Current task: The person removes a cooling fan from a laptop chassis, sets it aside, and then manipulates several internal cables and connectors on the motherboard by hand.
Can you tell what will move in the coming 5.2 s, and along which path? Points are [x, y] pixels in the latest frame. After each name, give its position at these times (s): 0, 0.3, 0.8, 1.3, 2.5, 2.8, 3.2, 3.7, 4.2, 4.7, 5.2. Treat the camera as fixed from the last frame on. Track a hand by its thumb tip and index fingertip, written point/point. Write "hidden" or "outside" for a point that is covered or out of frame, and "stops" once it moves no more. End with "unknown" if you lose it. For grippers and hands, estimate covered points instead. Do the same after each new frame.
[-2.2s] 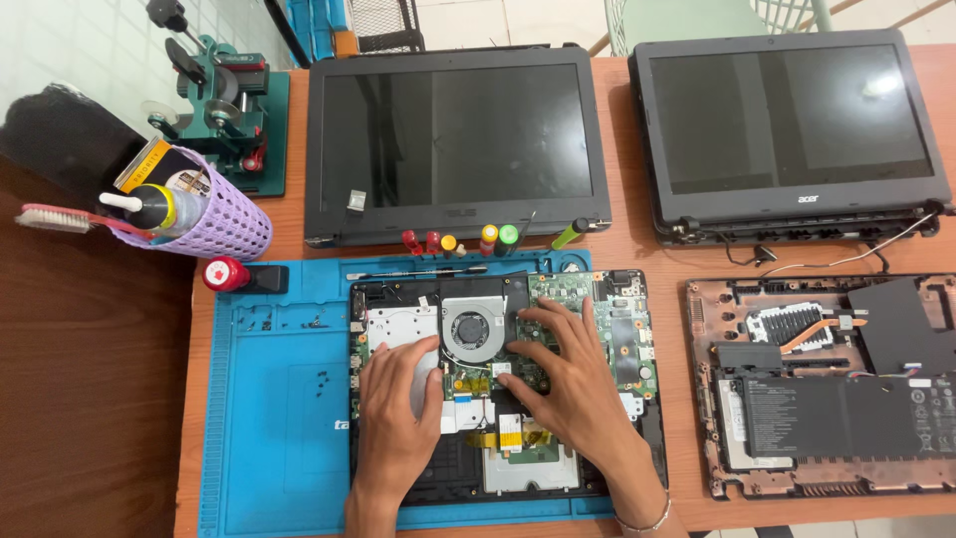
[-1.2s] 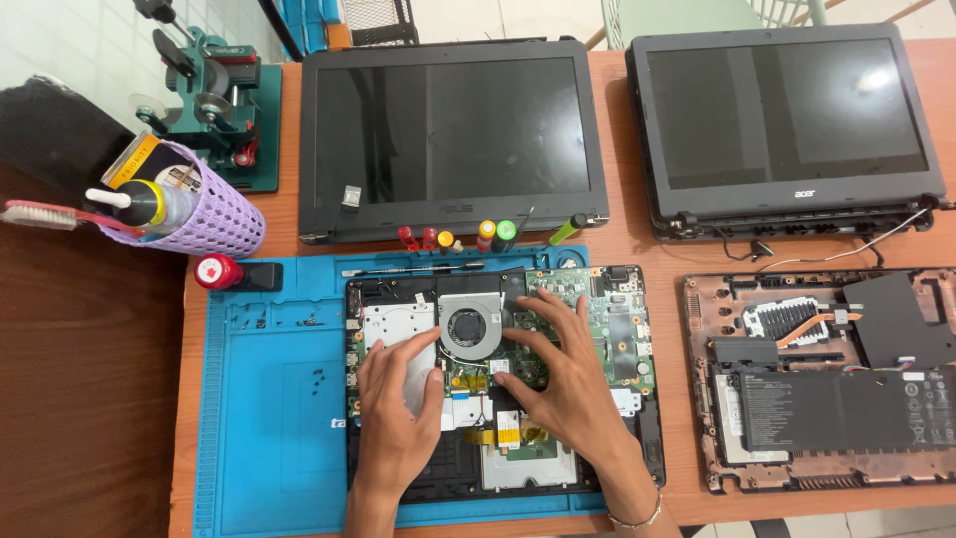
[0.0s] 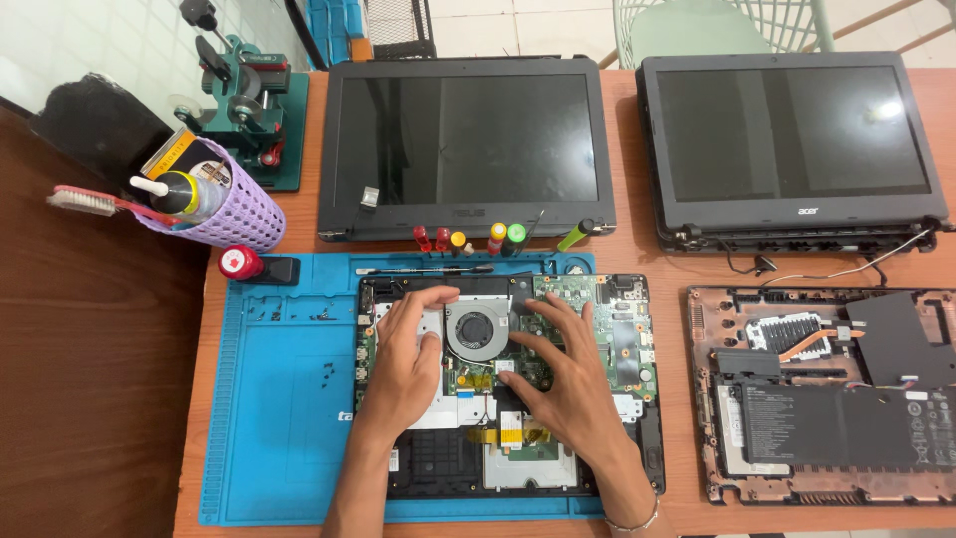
left hand: [432, 335]/[451, 296] [438, 329]/[451, 291] [443, 329]/[456, 292] [436, 336]/[450, 298] [450, 345]/[453, 296] [451, 347]/[456, 298] [444, 336]/[448, 294] [455, 340]/[453, 297] [454, 359]/[459, 325] [438, 365]/[443, 333] [445, 367]/[446, 338]
right hand: [501, 381]/[508, 339] [504, 377]/[506, 340] [502, 377]/[507, 337] [501, 378]/[507, 336] [501, 377]/[508, 325] [501, 377]/[509, 327] [502, 376]/[509, 328] [502, 377]/[509, 329] [502, 378]/[504, 354] [499, 376]/[498, 362] [501, 378]/[499, 364]

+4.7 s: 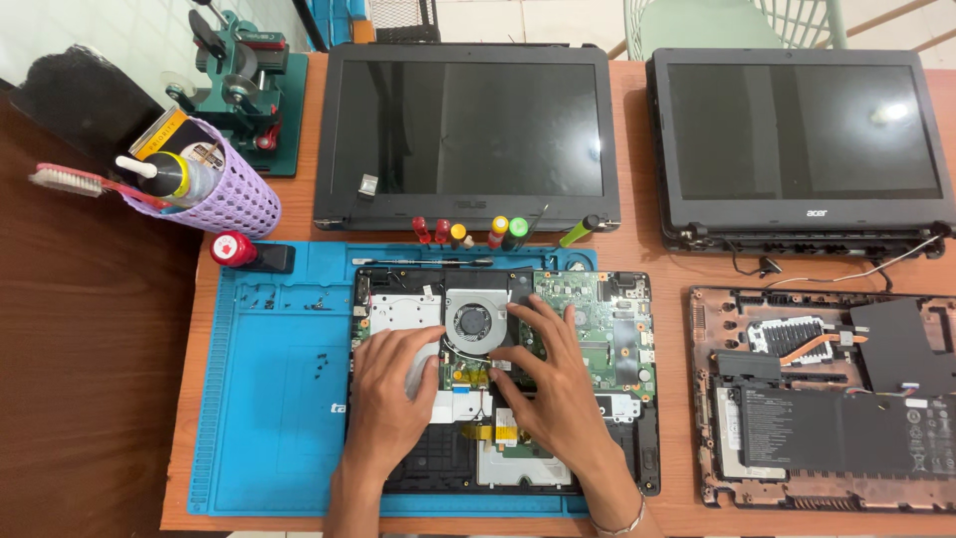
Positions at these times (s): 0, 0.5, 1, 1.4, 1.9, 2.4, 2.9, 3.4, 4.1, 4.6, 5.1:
left hand: [434, 360]/[439, 329] [441, 363]/[442, 333] [466, 371]/[472, 340] [449, 363]/[459, 331] [431, 371]/[436, 335] [481, 369]/[499, 333] [478, 362]/[506, 328] [480, 359]/[504, 327] [468, 368]/[498, 323] [470, 360]/[496, 323] [483, 367]/[503, 330]

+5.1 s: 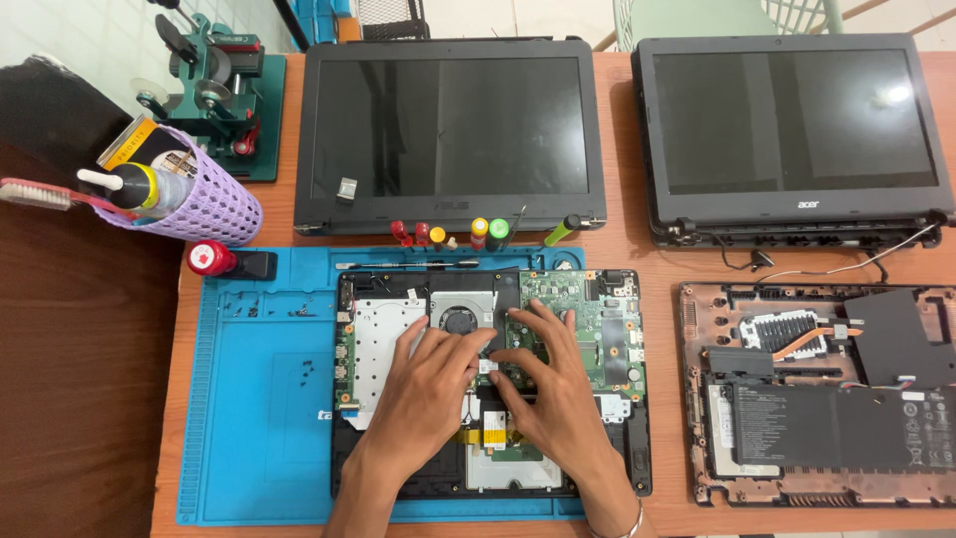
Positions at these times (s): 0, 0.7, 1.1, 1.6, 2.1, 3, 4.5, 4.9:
silver laptop cooling fan: [460, 320] [460, 320] [460, 320] [460, 320] [460, 320] [460, 320] [484, 323] [475, 337]
left hand: [469, 369]/[488, 332] [455, 377]/[494, 322] [455, 375]/[491, 321] [453, 379]/[488, 327] [417, 352]/[429, 311] [413, 367]/[408, 324] [436, 380]/[439, 360] [442, 389]/[444, 358]
right hand: [495, 377]/[494, 361] [495, 379]/[497, 359] [496, 379]/[496, 361] [496, 378]/[494, 358] [491, 377]/[492, 361] [484, 372]/[491, 333] [513, 343]/[530, 330] [507, 351]/[522, 338]

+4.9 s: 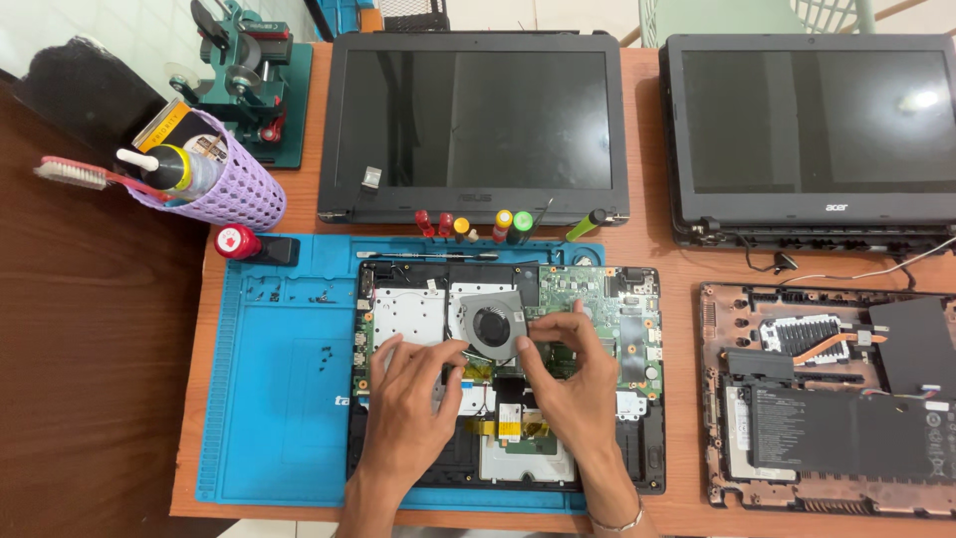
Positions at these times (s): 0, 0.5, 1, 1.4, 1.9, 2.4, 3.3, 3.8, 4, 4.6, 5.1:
silver laptop cooling fan: [493, 326] [463, 364] [420, 394] [417, 393] [415, 401] hidden hidden hidden hidden hidden hidden
thin black and white antenna wires: [474, 354] [463, 350] [453, 346] stops
left hand: [458, 376]/[462, 345] [448, 355]/[440, 321] [404, 393]/[396, 379] [398, 391]/[385, 377] [393, 389]/[388, 370] [449, 384]/[443, 353] stops
right hand: [524, 340]/[540, 329] [500, 370]/[511, 344] [485, 372]/[475, 343] [475, 367]/[463, 333] [477, 371]/[456, 329] [479, 372]/[460, 322] [482, 370]/[461, 314] [482, 373]/[459, 314] [482, 375]/[459, 314] [480, 373]/[460, 305] [483, 372]/[465, 299]

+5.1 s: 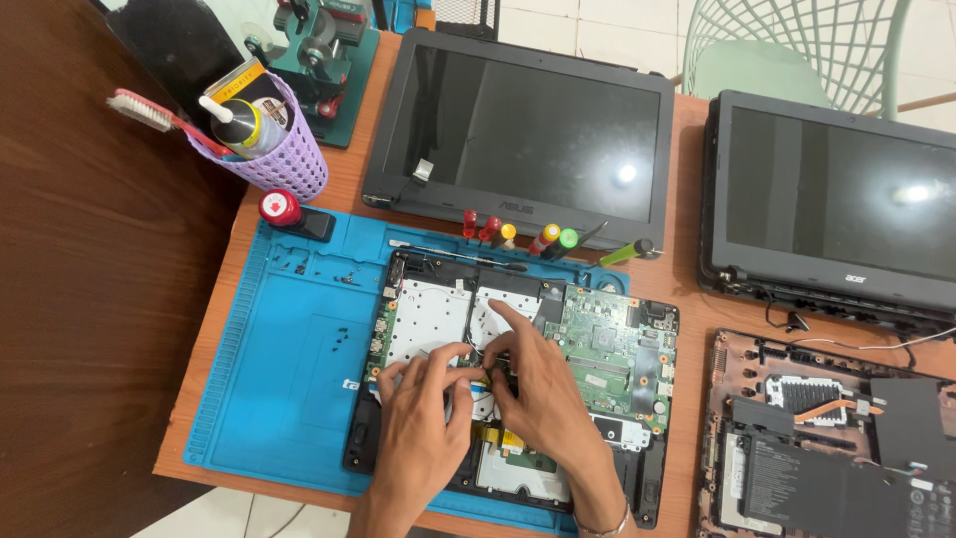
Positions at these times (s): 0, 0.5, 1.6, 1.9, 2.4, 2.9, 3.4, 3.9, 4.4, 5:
silver laptop cooling fan: hidden hidden hidden [426, 398] [425, 399] [423, 413] [429, 415] [487, 404] [499, 409] [509, 396]
left hand: [466, 383]/[465, 351] [466, 383]/[467, 354] [465, 388]/[469, 358] [432, 388]/[426, 350] [432, 434]/[420, 339] [430, 418]/[417, 351] [400, 391]/[403, 381] [436, 405]/[441, 385] [445, 414]/[446, 387] [454, 435]/[452, 383]
right hand: [498, 379]/[494, 304] [498, 377]/[495, 299] [499, 381]/[500, 300] [510, 379]/[507, 303] [500, 412]/[498, 334] [489, 410]/[486, 339] [489, 402]/[494, 359] [513, 407]/[513, 377] [523, 410]/[522, 382] [536, 390]/[532, 371]

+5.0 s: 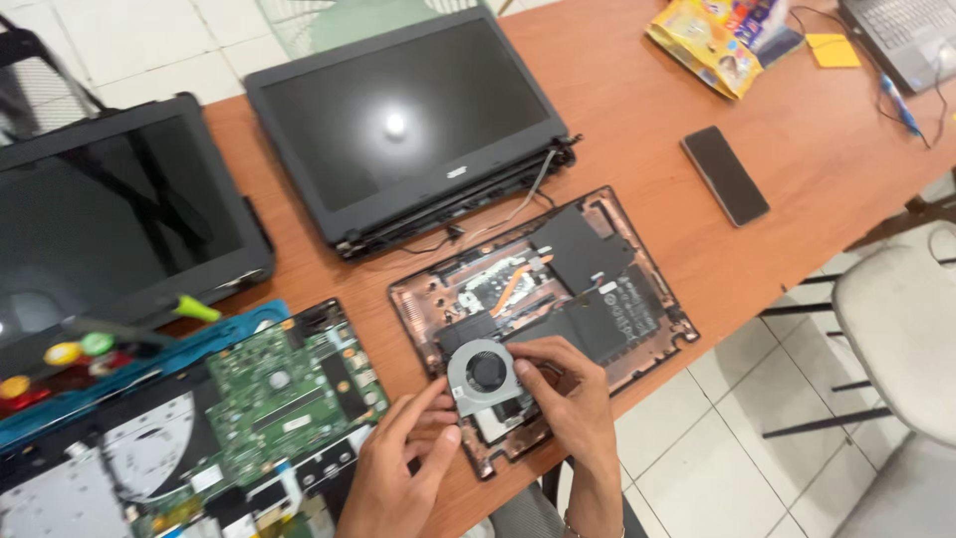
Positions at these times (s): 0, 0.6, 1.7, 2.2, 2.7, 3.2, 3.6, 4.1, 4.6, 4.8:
silver laptop cooling fan: [484, 375] [491, 361] [790, 352] stops
thin black and white antenna wires: [143, 498] [143, 498] [143, 498] [143, 498] [143, 498] [499, 310] [504, 307] [493, 318] [494, 314] [480, 305]
left hand: [451, 427]/[441, 381] [470, 413]/[450, 368] [460, 364]/[455, 383] [415, 377]/[420, 381] [443, 364]/[444, 356] [479, 363]/[482, 342] [484, 361]/[486, 337] [478, 355]/[473, 347] [470, 348]/[468, 344] [462, 335]/[459, 331]
right hand: [518, 365]/[510, 349] [534, 352]/[517, 335] [598, 346]/[596, 315] [590, 345]/[592, 343] [552, 352]/[556, 329] [506, 361]/[510, 345] stops

